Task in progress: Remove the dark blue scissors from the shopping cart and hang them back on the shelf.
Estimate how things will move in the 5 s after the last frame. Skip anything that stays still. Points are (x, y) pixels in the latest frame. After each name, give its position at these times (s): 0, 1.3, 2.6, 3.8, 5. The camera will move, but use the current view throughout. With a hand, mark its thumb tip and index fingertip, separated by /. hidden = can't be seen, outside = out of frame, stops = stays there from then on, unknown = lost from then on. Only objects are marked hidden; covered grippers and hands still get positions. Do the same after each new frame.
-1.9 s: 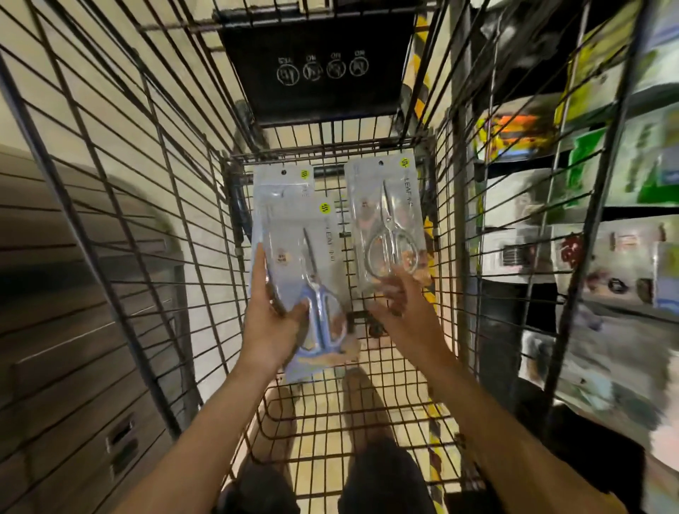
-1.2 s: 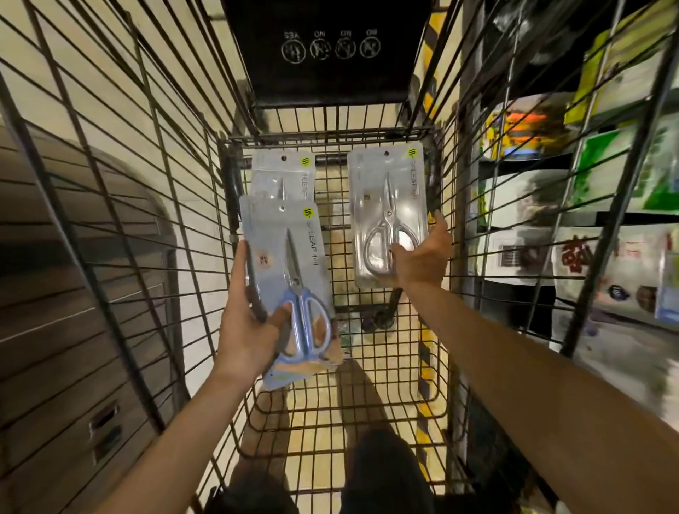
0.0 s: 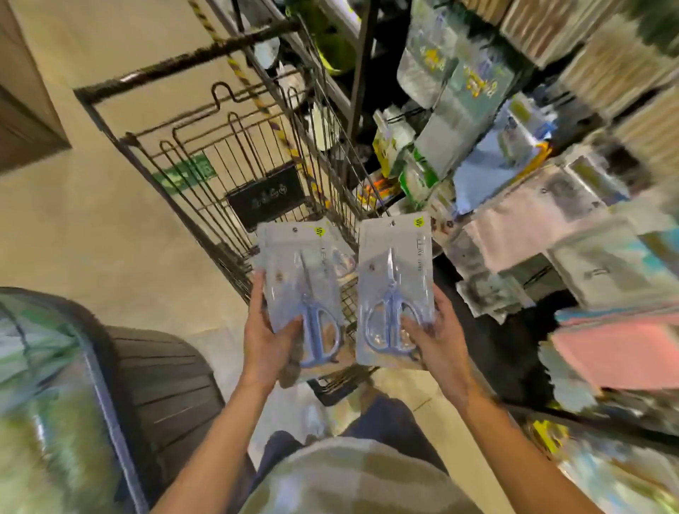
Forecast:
packaged blue-handled scissors: (304, 300) outside hidden hidden hidden
left hand: (306, 316)/(263, 270) outside unknown
right hand: (405, 320)/(419, 284) outside unknown

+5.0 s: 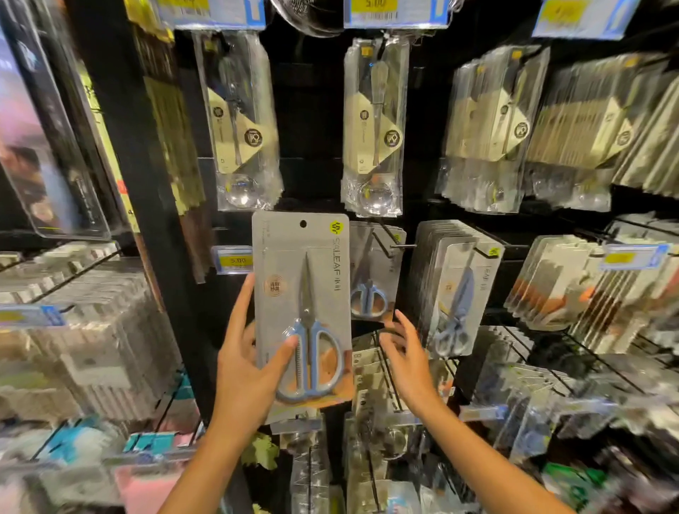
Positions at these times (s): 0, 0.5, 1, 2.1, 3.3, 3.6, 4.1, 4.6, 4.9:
packaged blue-handled scissors: (304, 311) (330, 338) (370, 353) (389, 311) (384, 277) (384, 277) hidden hidden hidden
left hand: (298, 340)/(251, 277) (325, 362)/(272, 303) (370, 378)/(314, 297) (386, 336)/(349, 271) (326, 388)/(317, 339) (277, 455)/(259, 404) outside outside unknown
right hand: (383, 335)/(396, 311) (353, 393)/(371, 332) (389, 403)/(405, 343) (392, 367)/(423, 311) (373, 391)/(368, 350) (318, 429)/(298, 391) outside outside outside

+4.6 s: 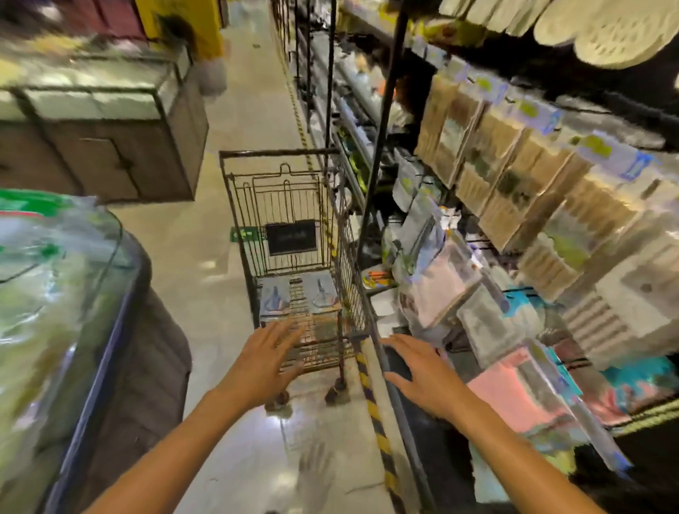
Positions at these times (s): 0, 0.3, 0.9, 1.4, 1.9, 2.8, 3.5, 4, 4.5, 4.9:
packaged blue-handled scissors: (320, 290) (320, 290) (320, 290) (320, 290) (317, 290) (307, 285) (279, 294) (274, 293) (275, 292) (274, 284)
left hand: (308, 364)/(302, 330) (274, 335)/(272, 317) (306, 286)/(292, 290) (294, 292)/(286, 284) (290, 299)/(284, 297) (296, 285)/(281, 280) (279, 291)/(264, 277) (276, 291)/(260, 273) (278, 287)/(261, 275) (276, 281)/(260, 265)
right hand: (386, 368)/(386, 333) (350, 344)/(349, 318) (339, 292)/(337, 277) (321, 288)/(325, 276) (316, 293)/(328, 288) (312, 282)/(315, 275) (313, 296)/(325, 289) (313, 303)/(332, 291) (313, 299)/(331, 287) (316, 292)/(319, 291)

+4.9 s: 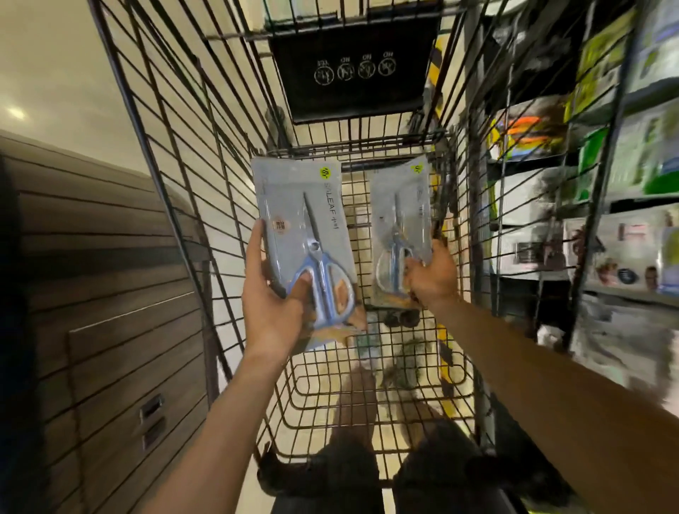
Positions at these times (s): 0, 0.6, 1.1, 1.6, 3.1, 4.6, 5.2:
packaged blue-handled scissors: (310, 250) (343, 311) outside hidden hidden hidden hidden
packaged blue-handled scissors: (401, 231) outside hidden hidden hidden hidden hidden
left hand: (311, 276)/(263, 221) (322, 400)/(232, 264) unknown
right hand: (409, 255)/(415, 242) (584, 459)/(642, 386) unknown

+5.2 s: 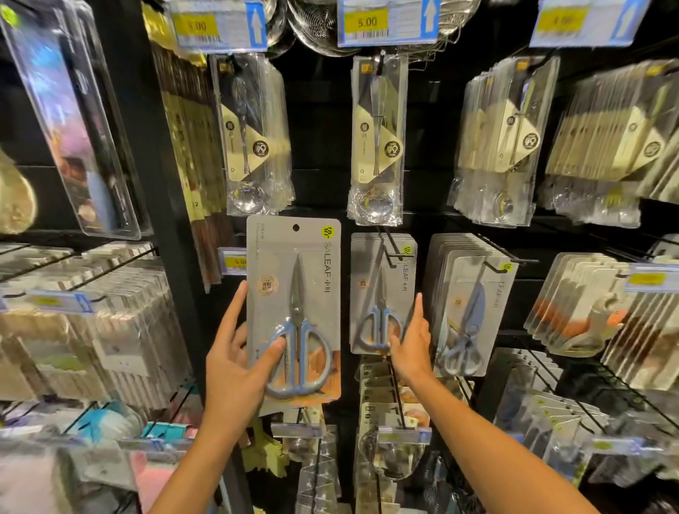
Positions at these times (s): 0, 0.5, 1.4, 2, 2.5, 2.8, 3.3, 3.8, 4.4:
packaged blue-handled scissors: (295, 312) (303, 313) (381, 344) (385, 331) (381, 301) (380, 291) (380, 291) hidden hidden
packaged blue-handled scissors: (382, 294) (388, 247) (388, 247) (388, 247) hidden hidden hidden hidden hidden
left hand: (282, 342)/(243, 284) (294, 347)/(254, 290) (383, 367)/(337, 286) (386, 353)/(352, 272) (404, 335)/(364, 262) (374, 362)/(356, 304) outside/(174, 484) outside outside
right hand: (392, 328)/(421, 294) (337, 365)/(369, 313) (402, 394)/(430, 338) (403, 369)/(431, 321) (388, 335)/(424, 296) (382, 361)/(403, 322) (245, 508)/(231, 455) outside outside

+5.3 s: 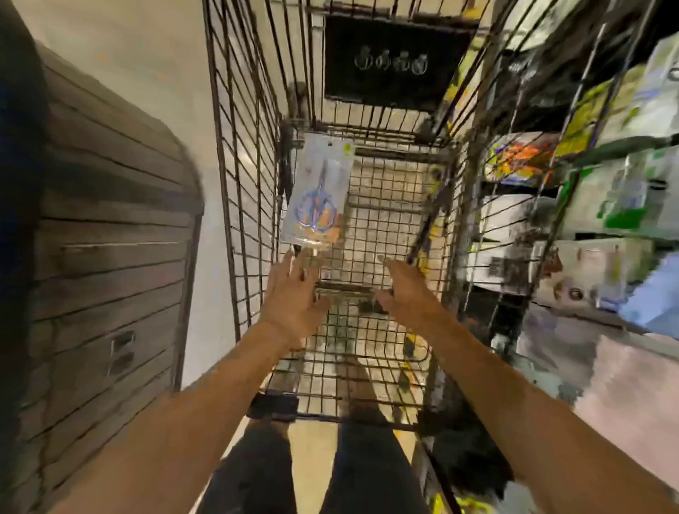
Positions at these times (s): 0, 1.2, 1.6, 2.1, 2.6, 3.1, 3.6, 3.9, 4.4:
packaged blue-handled scissors: (319, 191) (385, 220) (398, 234) (397, 242) (446, 364) outside hidden hidden hidden
packaged blue-handled scissors: hidden (319, 191) (321, 192) (333, 208) (340, 264) outside hidden hidden hidden
left hand: (331, 293)/(317, 252) (327, 222)/(305, 204) (331, 224)/(297, 185) (318, 222)/(311, 192) (298, 288)/(297, 208) outside unknown
right hand: (376, 291)/(384, 259) (394, 245)/(400, 235) (402, 260)/(411, 244) (404, 271)/(414, 254) (449, 435)/(514, 397) outside unknown

